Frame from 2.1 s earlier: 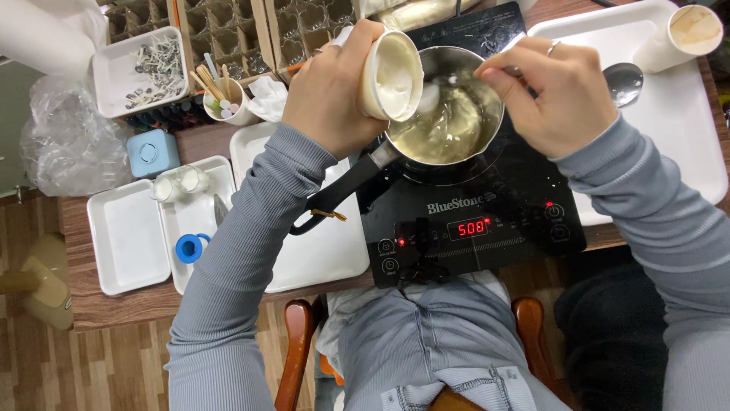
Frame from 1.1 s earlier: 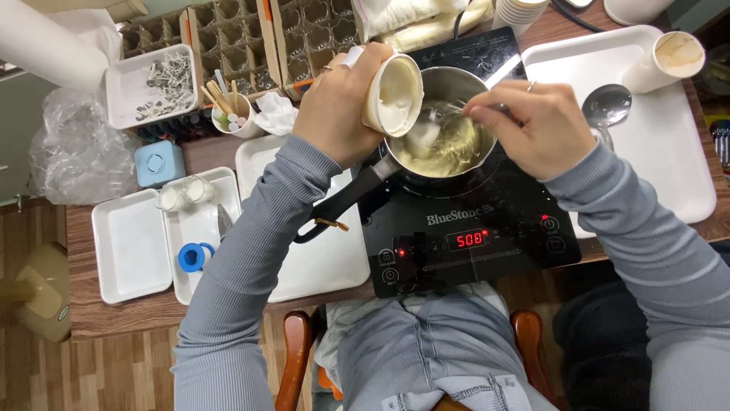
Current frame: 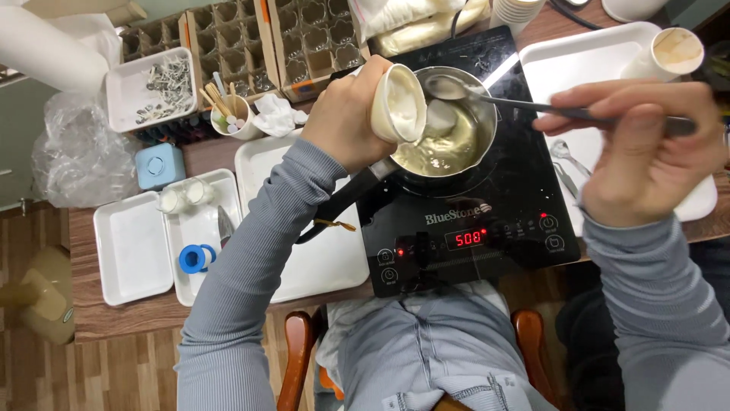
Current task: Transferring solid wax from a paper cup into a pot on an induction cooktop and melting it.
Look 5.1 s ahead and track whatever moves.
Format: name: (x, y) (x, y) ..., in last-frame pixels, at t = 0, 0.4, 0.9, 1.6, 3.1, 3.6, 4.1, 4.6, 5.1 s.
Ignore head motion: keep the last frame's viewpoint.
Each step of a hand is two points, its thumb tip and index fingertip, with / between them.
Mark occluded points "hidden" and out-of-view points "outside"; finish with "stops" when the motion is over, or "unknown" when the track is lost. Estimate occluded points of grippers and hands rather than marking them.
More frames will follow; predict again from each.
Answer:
paper cup of solid white wax: (398, 104) (400, 108) (396, 113) (398, 132) (398, 105) (402, 128) (406, 142) (411, 118) (423, 121)
long-handled metal spoon: (536, 107) (500, 120) (497, 101) (497, 89) (498, 80) (491, 85) (481, 80) (482, 69) (503, 67)
left hand: (404, 129)/(392, 78) (409, 143)/(402, 80) (401, 166)/(406, 89) (381, 181)/(420, 118) (408, 155)/(419, 83) (399, 179)/(423, 118) (400, 186)/(423, 134) (396, 158)/(414, 102) (402, 162)/(441, 95)
right hand: (636, 107)/(606, 106) (566, 140)/(546, 122) (596, 99)/(561, 108) (594, 58)/(563, 88) (595, 69)/(558, 91) (572, 52)/(548, 84) (553, 23)/(538, 63) (553, 20)/(531, 51) (584, 20)/(556, 47)

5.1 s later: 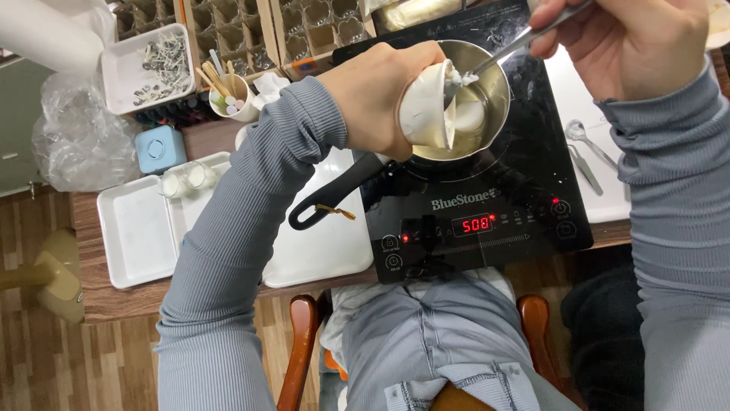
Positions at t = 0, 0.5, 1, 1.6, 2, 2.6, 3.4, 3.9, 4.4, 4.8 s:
paper cup of solid white wax: (428, 105) (432, 100) (434, 136) (424, 117) (419, 106) (419, 88) (411, 67) (411, 76) (413, 82) (416, 79)
long-handled metal spoon: (516, 45) (535, 58) (524, 89) (521, 88) (525, 86) (528, 67) (503, 73) (504, 85) (500, 77) (504, 69)
left hand: (405, 150)/(447, 76) (413, 150)/(441, 73) (401, 178)/(442, 121) (401, 166)/(438, 107) (397, 159)/(435, 100) (404, 144)/(427, 76) (374, 89)/(381, 13) (372, 96)/(377, 34) (375, 93)/(387, 32) (382, 84)/(399, 25)
right hand: outside/(576, 21) (645, 13)/(606, 49) (600, 32)/(573, 60) (588, 46)/(568, 66) (590, 67)/(573, 75) (611, 25)/(578, 51) (546, 55)/(569, 29) (540, 66)/(563, 53) (544, 52)/(565, 39) (559, 39)/(561, 29)

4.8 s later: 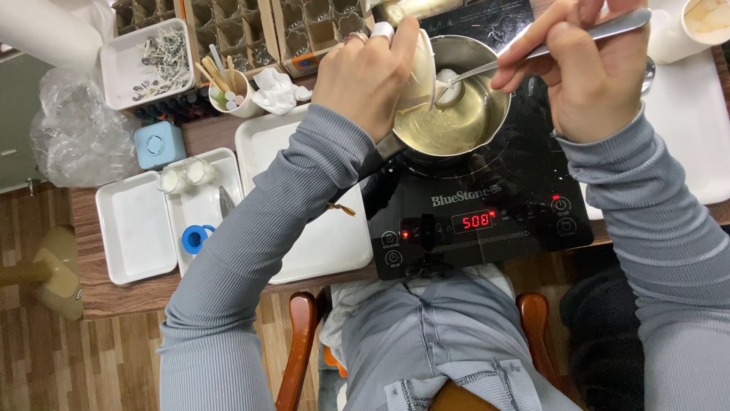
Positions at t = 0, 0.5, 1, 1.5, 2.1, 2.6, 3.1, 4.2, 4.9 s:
paper cup of solid white wax: (419, 71) (399, 70) (391, 81) (389, 87) (386, 76) (387, 81) (391, 80) (391, 79) (381, 86)
long-handled metal spoon: (508, 60) (504, 90) (508, 70) (500, 84) (497, 101) (496, 100) (501, 90) (499, 74) (496, 135)
left hand: (383, 75)/(402, 14) (398, 91)/(389, 20) (404, 106)/(380, 27) (403, 111)/(378, 43) (402, 114)/(372, 37) (408, 117)/(373, 36) (417, 121)/(373, 28) (416, 123)/(373, 24) (418, 127)/(354, 20)
right hand: (564, 29)/(567, 19) (513, 70)/(518, 65) (528, 47)/(521, 53) (500, 82)/(498, 78) (507, 102)/(505, 97) (501, 95)/(501, 88) (512, 84)/(514, 82) (540, 62)/(521, 66) (526, 147)/(520, 142)

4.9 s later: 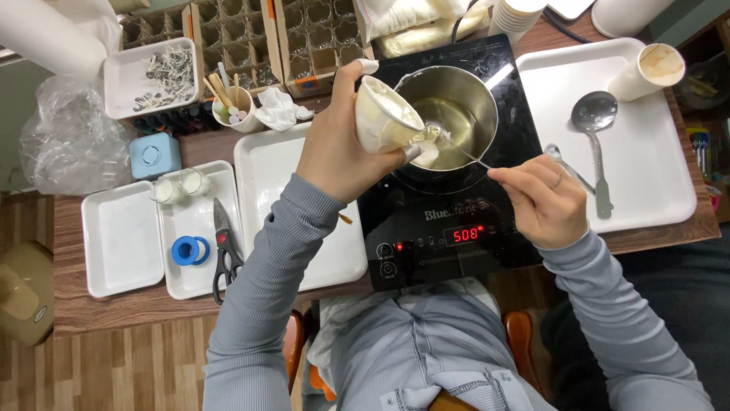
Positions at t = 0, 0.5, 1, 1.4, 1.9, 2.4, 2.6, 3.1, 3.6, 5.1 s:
paper cup of solid white wax: (386, 115) (386, 120) (392, 122) (391, 123) (416, 123) (408, 121) (402, 121) (401, 124) (404, 125) (409, 134)
long-handled metal spoon: (479, 162) (480, 161) (479, 163) (481, 161) (490, 143) (627, 117) (628, 160) (593, 161) (581, 159) (564, 173)
left hand: (416, 152)/(366, 61) (419, 150)/(369, 68) (423, 151)/(370, 71) (423, 154)/(370, 71) (451, 156)/(397, 69) (445, 152)/(394, 71) (436, 152)/(391, 75) (437, 154)/(395, 77) (431, 156)/(394, 75) (439, 162)/(395, 94)
right hand: (505, 173)/(500, 168) (503, 174)/(498, 169) (506, 174)/(497, 169) (510, 171)/(501, 165) (536, 158)/(522, 150) (675, 167)/(666, 155) (653, 189)/(645, 178) (603, 191)/(604, 181) (584, 198)/(590, 191) (424, 130)/(435, 127)

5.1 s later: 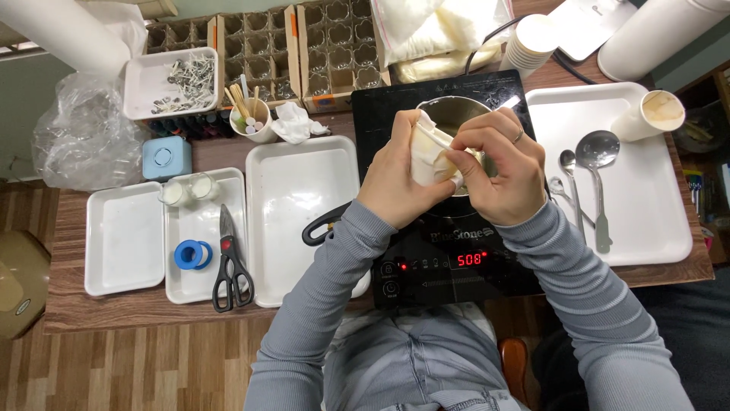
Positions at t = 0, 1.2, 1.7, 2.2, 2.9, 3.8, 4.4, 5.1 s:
paper cup of solid white wax: (433, 152) (444, 135) (439, 139) (437, 135) (427, 128) (423, 126) (433, 136) (448, 128)
left hand: (457, 180)/(423, 114) (459, 159)/(422, 103) (461, 170)/(419, 106) (459, 168)/(419, 101) (450, 149)/(402, 97) (464, 148)/(393, 105) (453, 177)/(397, 112) (449, 150)/(425, 106)
right hand: (449, 149)/(460, 147) (446, 148)/(469, 147) (446, 149)/(468, 153) (449, 142)/(467, 146) (460, 125)/(465, 119) (463, 114)/(470, 126) (512, 112)/(495, 125) (546, 112)/(520, 121)

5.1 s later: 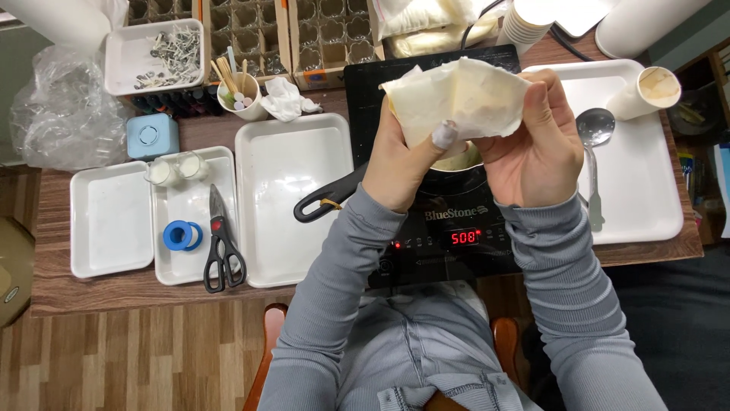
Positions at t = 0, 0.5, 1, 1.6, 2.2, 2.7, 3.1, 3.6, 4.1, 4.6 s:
paper cup of solid white wax: (447, 103) (445, 93) (439, 69) (469, 65) (457, 54) (446, 61) (448, 67) (448, 57) (445, 51) (438, 50)
left hand: (449, 126)/(423, 81) (415, 121)/(411, 77) (462, 101)/(398, 39) (448, 104)/(456, 25) (458, 100)/(430, 3) (459, 78)/(437, 19) (447, 72)/(442, 30) (418, 41)/(427, 21) (460, 59)/(416, 15) (422, 61)/(426, 22)
right hand: (549, 83)/(522, 94) (568, 74)/(535, 78) (500, 52)/(494, 50) (493, 83)/(486, 65) (491, 75)/(485, 60) (501, 65)/(487, 53) (502, 79)/(489, 67) (515, 67)/(498, 41) (483, 77)/(473, 54) (483, 94)/(478, 72)

